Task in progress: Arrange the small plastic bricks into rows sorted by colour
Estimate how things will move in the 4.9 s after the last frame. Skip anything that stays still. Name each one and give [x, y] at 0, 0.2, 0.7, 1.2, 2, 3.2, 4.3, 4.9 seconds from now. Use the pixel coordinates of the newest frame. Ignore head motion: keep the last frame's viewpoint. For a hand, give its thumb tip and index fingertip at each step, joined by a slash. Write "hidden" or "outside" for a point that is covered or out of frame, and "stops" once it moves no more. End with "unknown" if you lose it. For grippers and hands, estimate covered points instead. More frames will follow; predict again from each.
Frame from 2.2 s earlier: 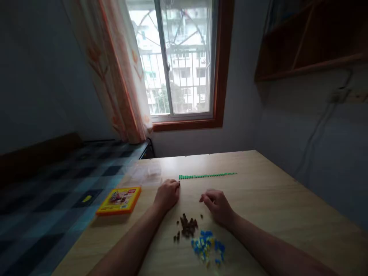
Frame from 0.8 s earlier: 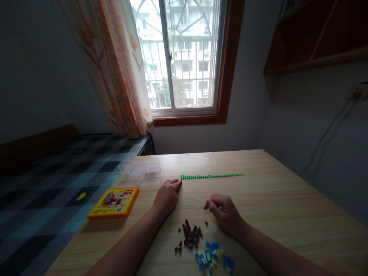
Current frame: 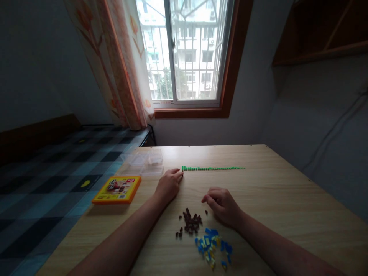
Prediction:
right hand: [205, 197]/[203, 205] [203, 204]/[197, 208] [199, 213]/[189, 211] [203, 206]/[199, 205] [202, 199]/[200, 201] [198, 216]/[195, 215] [205, 197]/[203, 198] [207, 201]/[204, 201]

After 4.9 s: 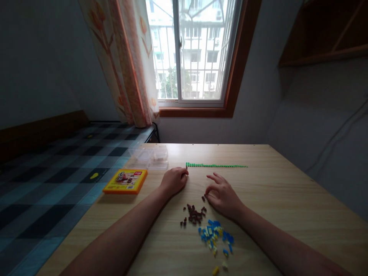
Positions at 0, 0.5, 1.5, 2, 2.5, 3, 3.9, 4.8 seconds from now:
right hand: [209, 196]/[207, 195] [215, 194]/[208, 197] [215, 196]/[203, 197] [212, 210]/[200, 215] [206, 206]/[198, 206] [205, 200]/[202, 201] [211, 195]/[207, 196] [201, 222]/[193, 216]

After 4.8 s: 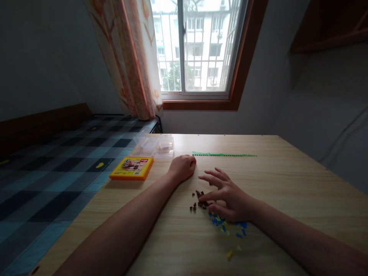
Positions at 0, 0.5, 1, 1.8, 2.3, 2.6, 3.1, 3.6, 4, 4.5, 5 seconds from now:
right hand: [210, 207]/[200, 201] [212, 196]/[205, 197] [213, 193]/[208, 198] [214, 200]/[207, 201] [212, 193]/[203, 192] [218, 181]/[206, 185] [211, 190]/[207, 192] [210, 190]/[207, 190] [209, 189]/[206, 189] [215, 173]/[211, 174] [215, 175]/[211, 177]

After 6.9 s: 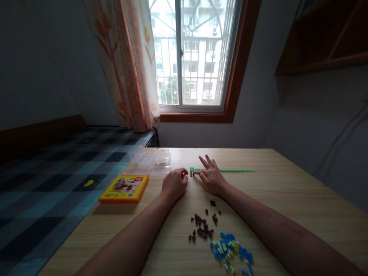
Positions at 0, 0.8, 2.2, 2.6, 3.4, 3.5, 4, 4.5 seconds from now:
brown plastic brick: [212, 202] [212, 202] [212, 202] [212, 202] [212, 202] [212, 202] [197, 179] [196, 176]
right hand: [199, 173]/[193, 172] [199, 174]/[193, 175] [201, 173]/[195, 175] [202, 182]/[209, 188] [201, 179]/[201, 180] [202, 180]/[201, 182] [202, 180]/[197, 182] [200, 177]/[196, 177]

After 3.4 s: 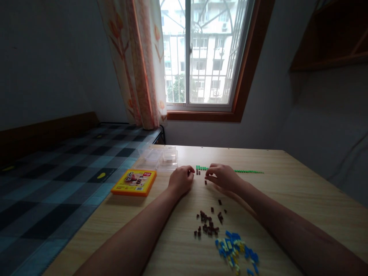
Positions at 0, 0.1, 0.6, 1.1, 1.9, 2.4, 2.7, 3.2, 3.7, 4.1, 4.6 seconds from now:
brown plastic brick: [206, 182] [206, 182] [203, 177] [202, 174] stops
left hand: [191, 173]/[194, 173] [191, 173]/[194, 173] [192, 174]/[195, 173] [192, 174]/[197, 173] [192, 174]/[195, 168] [192, 174]/[195, 168] [192, 174]/[195, 169] [196, 178]/[201, 172] stops
right hand: [206, 177]/[207, 178] [208, 178]/[207, 180] [207, 178]/[203, 180] [206, 175]/[202, 175] stops

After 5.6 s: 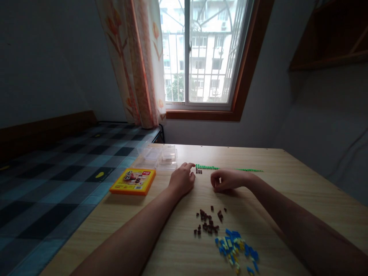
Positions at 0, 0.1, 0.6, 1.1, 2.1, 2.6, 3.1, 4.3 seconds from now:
brown plastic brick: [214, 189] [213, 184] [205, 173] stops
left hand: [192, 173]/[195, 166] [191, 173]/[194, 167] [191, 173]/[194, 166] [191, 172]/[194, 166] [191, 172]/[194, 166] [191, 172]/[195, 167] [196, 171]/[192, 175] [194, 170]/[192, 175]
right hand: [217, 191]/[216, 189] [215, 186]/[215, 185] [208, 174]/[203, 175] [206, 173]/[202, 173] [206, 173]/[202, 173] [207, 172]/[203, 173] [215, 207]/[222, 202] [208, 173]/[203, 172]

